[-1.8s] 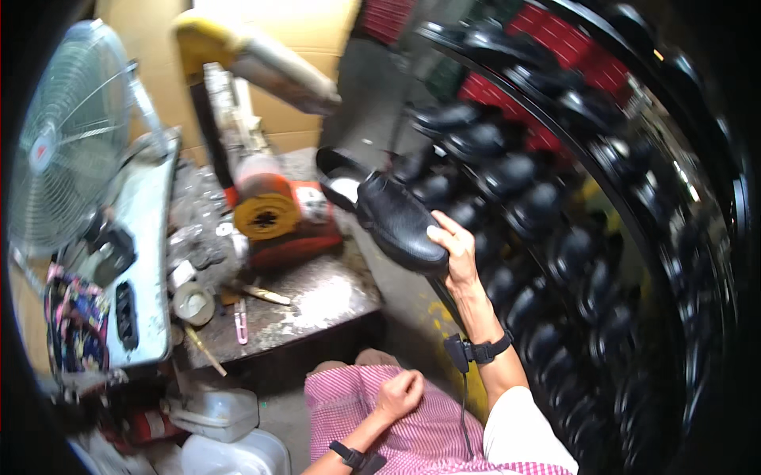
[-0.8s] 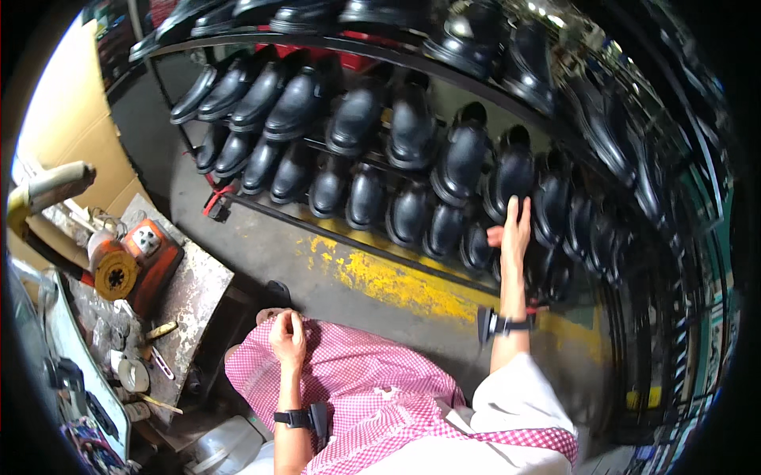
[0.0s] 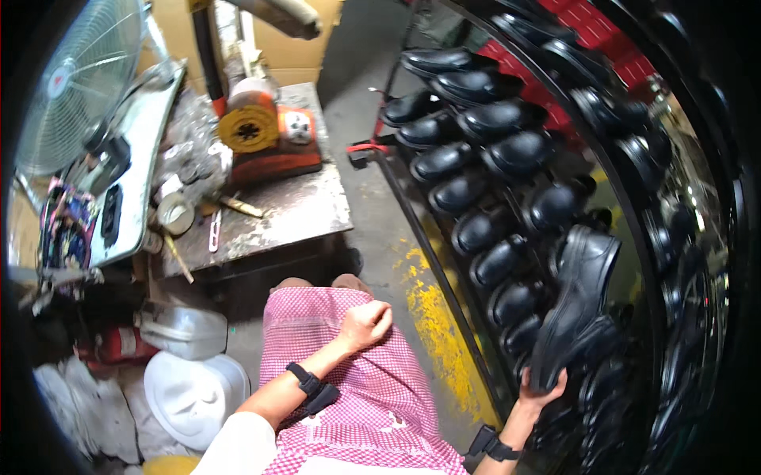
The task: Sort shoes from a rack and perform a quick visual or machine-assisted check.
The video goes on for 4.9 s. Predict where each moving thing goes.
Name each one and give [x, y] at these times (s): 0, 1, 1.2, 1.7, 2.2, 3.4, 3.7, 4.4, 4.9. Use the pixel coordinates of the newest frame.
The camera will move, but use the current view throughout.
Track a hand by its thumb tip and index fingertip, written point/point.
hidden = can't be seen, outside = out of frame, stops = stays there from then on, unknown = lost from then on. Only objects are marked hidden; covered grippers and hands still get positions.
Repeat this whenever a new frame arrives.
black leather slip-on shoe: [575, 303] [343, 82] [336, 74] [338, 72] [338, 65] [583, 343] [597, 306] stops
black leather slip-on shoe: [571, 241] [571, 241] [571, 241] [571, 241] [571, 241] [571, 241] [571, 241] [581, 248] [495, 232]
left hand: [389, 313]/[390, 309] [376, 317]/[374, 313] [374, 317]/[372, 314] [373, 318]/[371, 314] [374, 317]/[372, 312] [380, 311]/[380, 309] [374, 309]/[374, 306] [373, 311]/[372, 309] [385, 316]/[383, 312]
right hand: [565, 371]/[550, 353] [370, 100]/[350, 107] [361, 84]/[339, 90] [362, 84]/[341, 92] [340, 90]/[378, 61] [566, 390]/[574, 376] [594, 330]/[595, 330] [577, 267]/[557, 265] [503, 308]/[506, 286]

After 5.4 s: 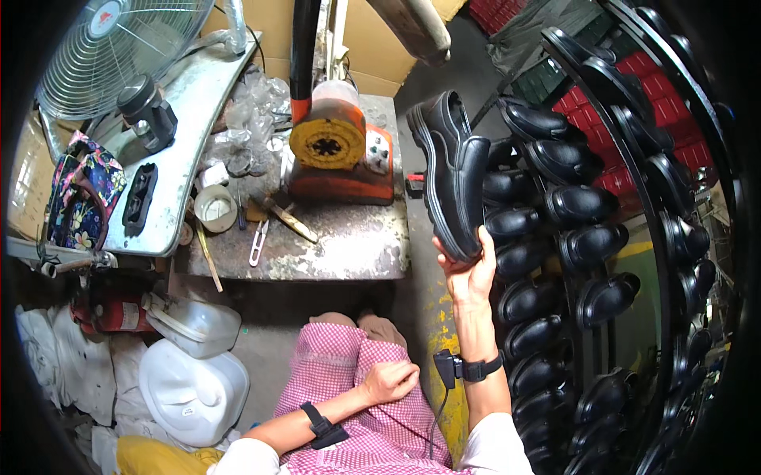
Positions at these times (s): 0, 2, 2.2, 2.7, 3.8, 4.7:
black leather slip-on shoe: [453, 176] [457, 106] [448, 163] [463, 279] [463, 333] [423, 358]
left hand: [416, 374]/[414, 370] [407, 373]/[406, 369] [405, 375]/[404, 371] [448, 325]/[437, 310] [433, 366]/[421, 352] [358, 303]/[401, 300]
right hand: [485, 228]/[459, 221] [467, 126]/[489, 117] [492, 207]/[468, 206] [497, 344]/[462, 340] [468, 394]/[439, 382] [454, 422]/[472, 375]

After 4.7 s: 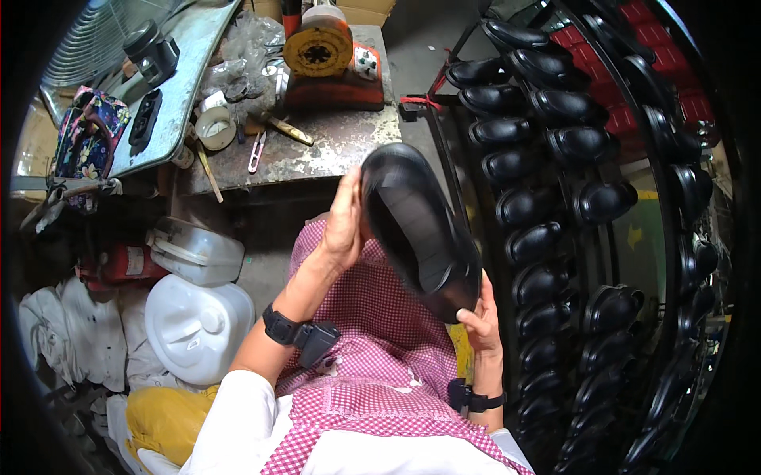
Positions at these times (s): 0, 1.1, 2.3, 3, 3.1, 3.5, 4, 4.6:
black leather slip-on shoe: [421, 232] [614, 254] stops
black leather slip-on shoe: [604, 201] [604, 201] [468, 128] [432, 18] [430, 11] [432, 7] [415, 32] [431, 8]
left hand: [353, 167]/[395, 172] [428, 275]/[432, 271] [424, 239]/[424, 233] [415, 235]/[415, 232] [412, 234]/[413, 230] [408, 233]/[409, 229] stops
right hand: [460, 315]/[475, 267] [605, 273]/[603, 289] [489, 198]/[481, 180] [455, 48]/[444, 43] [453, 38]/[440, 34] [454, 26]/[437, 24] [434, 58]/[463, 47] [436, 29]/[473, 13]

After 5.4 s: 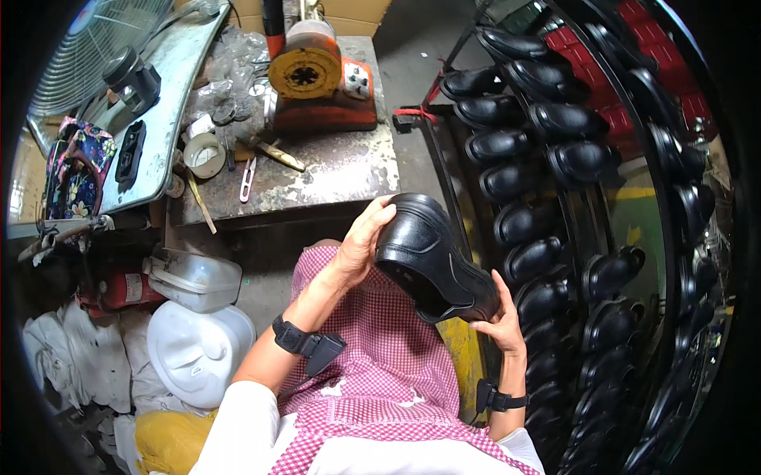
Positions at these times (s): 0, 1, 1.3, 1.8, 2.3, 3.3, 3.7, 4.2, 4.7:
black leather slip-on shoe: [433, 261] [604, 229] stops
black leather slip-on shoe: [583, 162] [583, 162] [588, 160] [564, 198] [437, 99] [403, 31] [409, 25] [417, 61] [423, 238]
left hand: [391, 203]/[410, 198] [417, 287]/[420, 283] [418, 289]/[420, 285] [424, 286]/[426, 282] [425, 283]/[423, 276] [416, 277]/[415, 272] [418, 276]/[417, 271] [415, 275]/[414, 270] [362, 183]/[397, 187]
right hand: [472, 327]/[489, 274] [542, 206]/[563, 213] [575, 158]/[556, 166] [540, 266]/[540, 235] [475, 149]/[455, 140] [441, 54]/[421, 52] [416, 51]/[456, 30] [444, 91]/[465, 77] [477, 306]/[486, 251]

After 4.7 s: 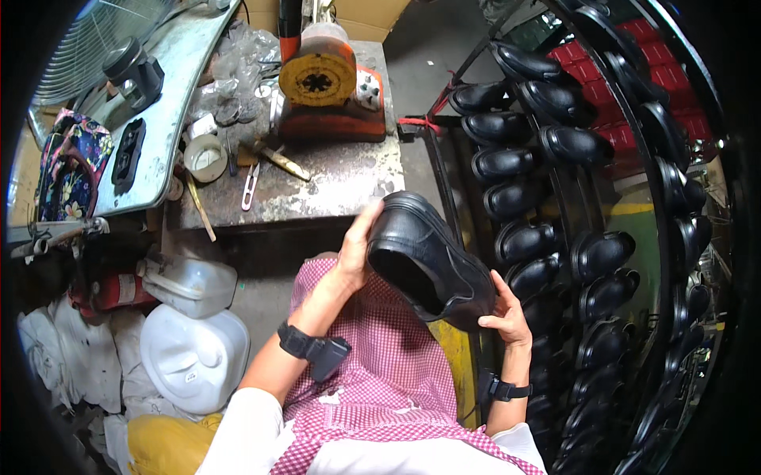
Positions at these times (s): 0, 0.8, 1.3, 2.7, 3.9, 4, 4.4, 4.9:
black leather slip-on shoe: [433, 261] [470, 281] [459, 282] [592, 199] stops
black leather slip-on shoe: [577, 146] [577, 146] [577, 146] [577, 146] [413, 213] [413, 207] [451, 172] [450, 84]
left hand: [373, 202]/[408, 206] [383, 240]/[405, 258] [403, 250]/[412, 251] [411, 290]/[400, 298] [385, 255]/[381, 230] [389, 249]/[381, 224] [416, 234]/[402, 209] [417, 289]/[415, 284]
right hand: [478, 326]/[489, 271] [486, 338]/[509, 301] [478, 341]/[503, 306] [559, 187]/[576, 185] [460, 244]/[483, 220] [456, 250]/[474, 228] [478, 232]/[468, 213] [472, 117]/[457, 108]

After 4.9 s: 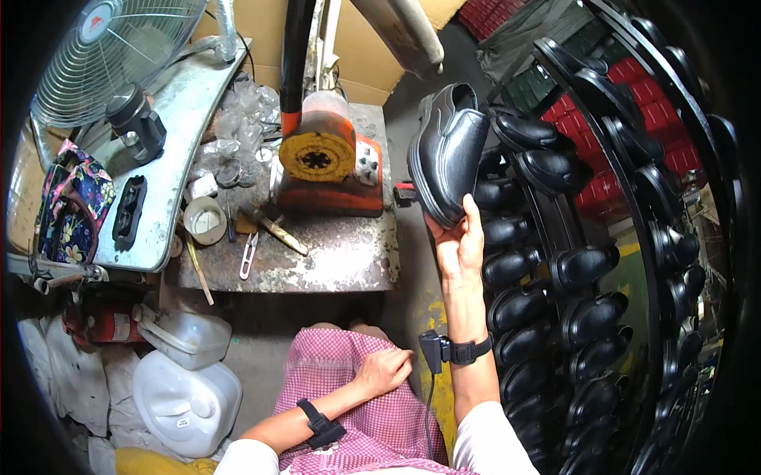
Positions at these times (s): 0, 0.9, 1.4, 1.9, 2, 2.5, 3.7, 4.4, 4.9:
black leather slip-on shoe: [448, 154] [428, 128] [442, 105] [441, 278] [432, 313] [456, 324] [557, 215] stops
black leather slip-on shoe: [552, 171] [552, 171] [552, 171] [552, 171] [552, 171] [552, 171] [542, 169] [450, 280] [426, 305]
left hand: [409, 361]/[408, 356] [408, 357]/[408, 352] [406, 357]/[406, 352] [363, 309]/[374, 305] [345, 284]/[367, 274] [392, 303]/[394, 279] [426, 367]/[430, 363] [367, 309]/[399, 306] [403, 349]/[401, 311]
right hand: [469, 199]/[455, 188] [439, 154]/[469, 143] [445, 138]/[482, 120] [494, 341]/[488, 299] [484, 376]/[486, 325] [484, 389]/[485, 353] [553, 162]/[578, 163] [475, 303]/[483, 287] [469, 340]/[483, 316]

